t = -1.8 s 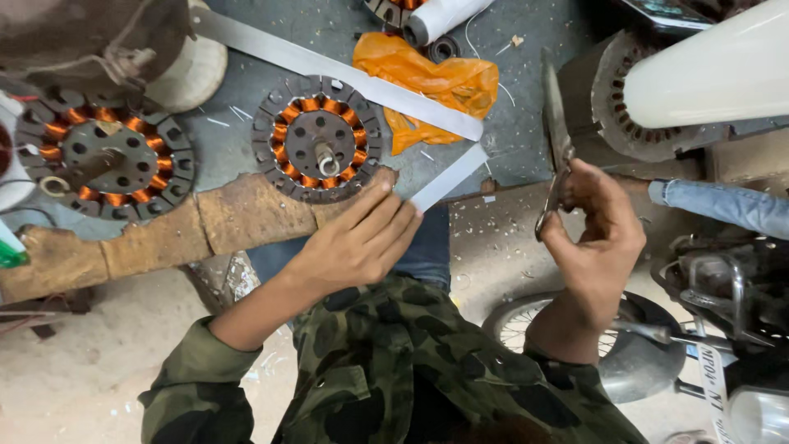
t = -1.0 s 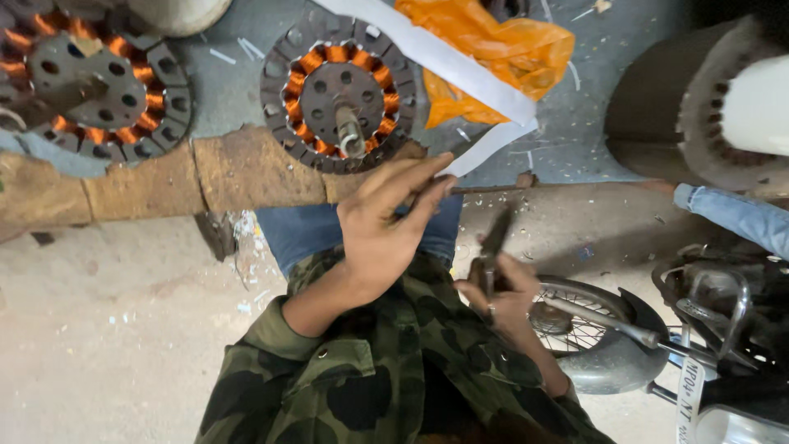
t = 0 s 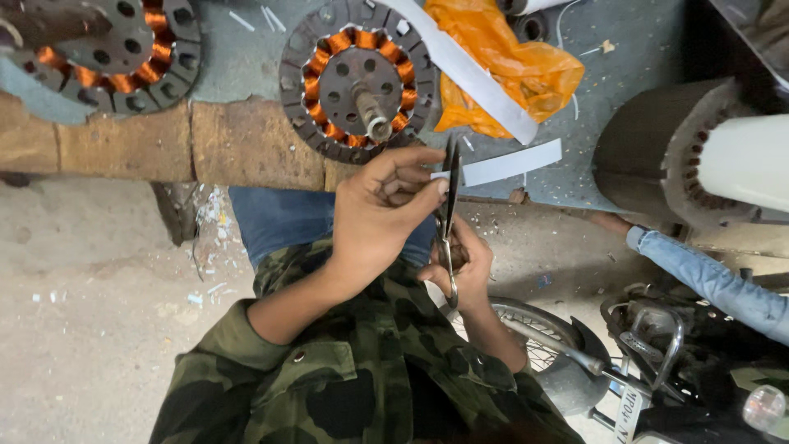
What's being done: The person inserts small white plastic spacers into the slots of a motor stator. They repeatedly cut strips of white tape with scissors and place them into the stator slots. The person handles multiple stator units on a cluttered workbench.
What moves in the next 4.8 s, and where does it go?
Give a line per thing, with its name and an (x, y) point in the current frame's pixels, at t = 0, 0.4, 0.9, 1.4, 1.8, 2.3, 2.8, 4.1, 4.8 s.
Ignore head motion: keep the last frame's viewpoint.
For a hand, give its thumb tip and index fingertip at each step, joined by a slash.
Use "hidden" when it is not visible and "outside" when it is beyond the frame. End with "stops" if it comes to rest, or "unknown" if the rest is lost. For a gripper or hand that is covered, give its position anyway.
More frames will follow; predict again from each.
metal scissors: (448, 222) (522, 155) (480, 99) stops
short white plastic strip: (503, 165) (459, 154) stops
copper-wound stator with shaft: (359, 84) (359, 84) (359, 84) (359, 84) (359, 84) (326, 39) (338, 50) (331, 67) (331, 67)
small white plastic spacer: hidden (436, 207) (422, 212) (434, 194) (452, 183) hidden hidden hidden (410, 217)
left hand: (439, 189)/(436, 158) (424, 212)/(433, 188) (406, 217)/(413, 198) (406, 209)/(414, 196) (408, 199)/(409, 179) (365, 84)/(348, 31) (352, 65)/outside (330, 170)/(292, 135) (369, 171)/(338, 112)
right hand: (416, 275)/(444, 211) (485, 213)/(558, 143) (472, 196)/(476, 162) (439, 195)/(447, 182) (465, 176)/(465, 172) (464, 177)/(462, 178) (452, 192)/(452, 189) (429, 192)/(427, 188) (422, 214)/(420, 209)

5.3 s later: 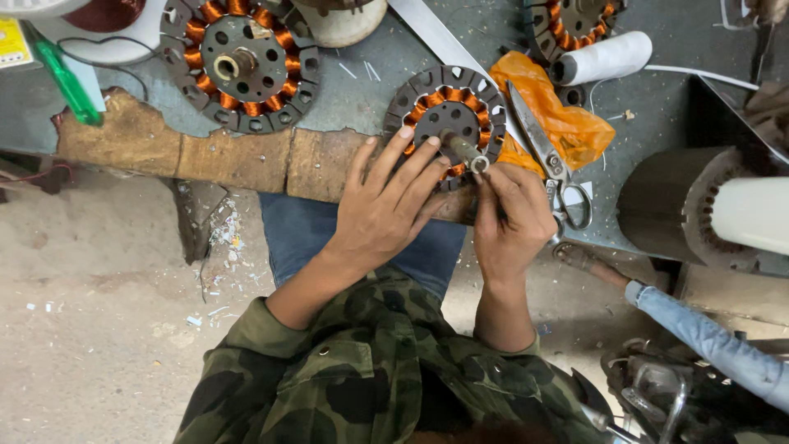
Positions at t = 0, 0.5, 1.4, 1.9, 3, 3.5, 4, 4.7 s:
metal scissors: (551, 162) (551, 162) (551, 162) (571, 181) (525, 266) (533, 253) (591, 212) (549, 164)
short white plastic strip: (572, 195) (572, 195) (572, 195) (548, 222) (574, 235) (567, 204) (539, 198) (539, 198)
small white plastic spacer: hidden hidden hidden hidden hidden (540, 211) (537, 245) (478, 249)
left hand: (442, 196)/(442, 159) (439, 192)/(442, 154) (460, 247)/(469, 233) (492, 249)/(514, 226) (533, 233)/(535, 212) (542, 221)/(541, 197) (530, 247)/(539, 231) (463, 257)/(471, 246)
right hand: (482, 174)/(488, 163) (477, 171)/(486, 167) (567, 234)/(579, 211) (574, 235)/(612, 181) (502, 324)/(501, 255) (502, 306)/(509, 251) (542, 261)/(602, 205) (479, 251)/(485, 239)

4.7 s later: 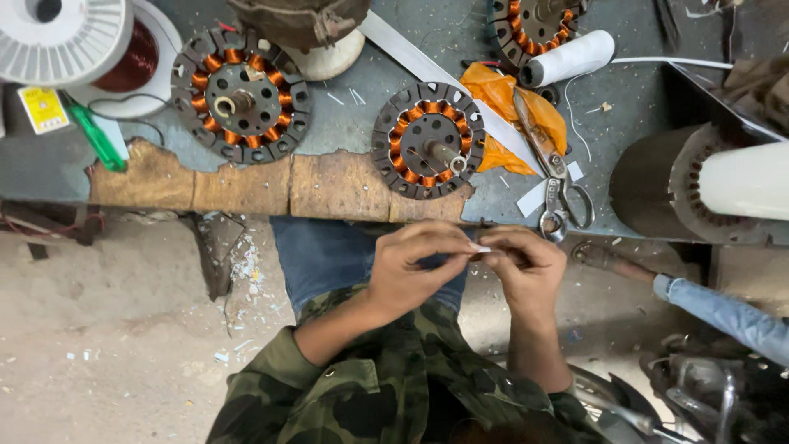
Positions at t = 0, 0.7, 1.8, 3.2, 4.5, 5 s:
copper-wound stator with shaft: (429, 141) (423, 139) (425, 140) (421, 83) (417, 107) (411, 104)
small white plastic spacer: (481, 248) (451, 190) hidden hidden hidden hidden
left hand: (466, 255)/(472, 243) (412, 200)/(417, 154) (421, 204)/(432, 166) (410, 164)/(414, 126) unknown
right hand: (484, 251)/(489, 238) (466, 191)/(465, 184) (441, 192)/(445, 182) (429, 151)/(422, 142) (434, 180)/(427, 181) (416, 176)/(419, 154)

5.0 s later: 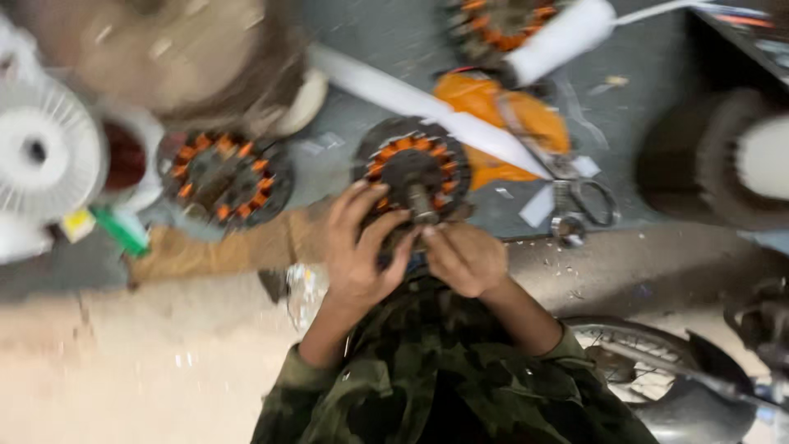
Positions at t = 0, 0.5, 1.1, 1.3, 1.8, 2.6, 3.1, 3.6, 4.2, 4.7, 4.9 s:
copper-wound stator with shaft: (412, 175) (413, 171) (406, 164) (406, 164) (382, 179) (157, 182) (204, 177) stops
copper-wound stator with brass-coloured rim: (224, 179) (224, 179) (224, 179) (224, 179) (177, 291) (181, 347) (305, 309) (432, 250) (436, 244) (442, 240) (444, 243)
left hand: (404, 232)/(393, 213) (428, 224)/(415, 181) (228, 213)/(152, 229) (224, 190)/(172, 167) (114, 349)/(91, 346) (92, 410)/(106, 381) (213, 323)/(231, 305) (378, 205)/(403, 201) (441, 299)/(403, 236) (435, 280)/(423, 237) (440, 280)/(431, 239)
right hand: (432, 241)/(429, 228) (441, 240)/(439, 232) (442, 221)/(437, 220) (434, 229)/(478, 205) (365, 201)/(362, 194) (113, 205)/(88, 188) (313, 261)/(294, 249) (476, 259)/(489, 246) (468, 244)/(485, 247) (457, 243)/(451, 259) (474, 244)/(463, 258)

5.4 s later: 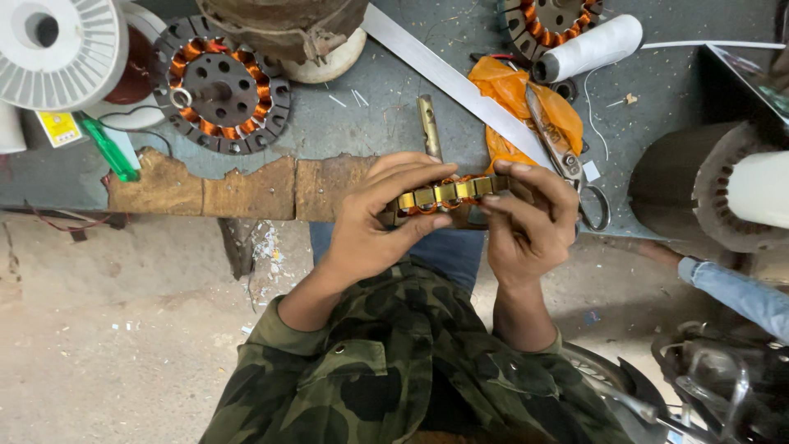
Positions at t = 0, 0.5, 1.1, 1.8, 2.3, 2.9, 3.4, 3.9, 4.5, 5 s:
metal scissors: (566, 164) (566, 164) (566, 164) (566, 164) (566, 164) (566, 164) (552, 172) (563, 186) (599, 298) (517, 277)
short white plastic strip: (589, 171) (589, 171) (589, 171) (589, 171) (589, 171) (589, 171) (589, 171) (542, 220) (536, 207) (552, 206)
copper-wound stator with brass-coloured rim: (446, 194) (437, 193) (432, 172) (432, 181) (418, 169) (417, 142) (435, 150) stops
left hand: (446, 226)/(448, 169) (450, 207)/(449, 167) (422, 194)/(429, 176) (423, 195)/(423, 185) (407, 183)/(411, 171) (417, 151)/(422, 129) (479, 258)/(488, 248) (500, 254)/(526, 231) (502, 225)/(504, 203) (517, 224)/(515, 206)
right hand: (485, 193)/(497, 195) (483, 197)/(479, 197) (468, 188)/(468, 184) (466, 195)/(466, 191) (465, 182)/(460, 166) (486, 166)/(484, 143) (562, 235)/(571, 208) (576, 251)/(603, 192) (551, 319)/(581, 285) (511, 335)/(505, 260)

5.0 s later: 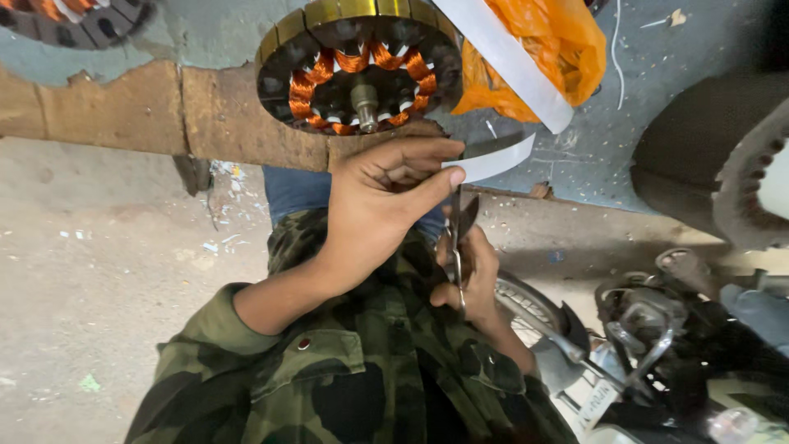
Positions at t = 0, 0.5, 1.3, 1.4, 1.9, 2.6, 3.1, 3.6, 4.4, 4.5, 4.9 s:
metal scissors: (457, 234) (475, 201) (504, 103) (490, 83) (457, 84) stops
short white plastic strip: (493, 162) (502, 137) (432, 131) stops
copper-wound stator with brass-coloured rim: (360, 68) (360, 68) (360, 68) (360, 68) (360, 68) (353, 106) (343, 137) (347, 138) (367, 149) stops
small white plastic spacer: hidden (465, 148) (417, 182) (410, 189) (436, 196) (401, 184) (344, 174) (348, 170) (357, 173) stops
left hand: (452, 178)/(454, 151) (466, 160)/(466, 126) (404, 189)/(417, 163) (394, 196)/(408, 169) (365, 206)/(352, 171) (306, 159)/(294, 75) (306, 186)/(296, 106) (307, 176)/(304, 111) (327, 178)/(321, 115) stops
right hand: (436, 302)/(450, 211) (433, 255)/(469, 183) (465, 164)/(541, 82) (473, 159)/(527, 70) (452, 187)/(453, 181) (412, 187)/(421, 187) (361, 186)/(340, 185) (371, 181)/(357, 173) (357, 181)/(355, 175) (350, 183)/(355, 178) (361, 184)/(347, 170)

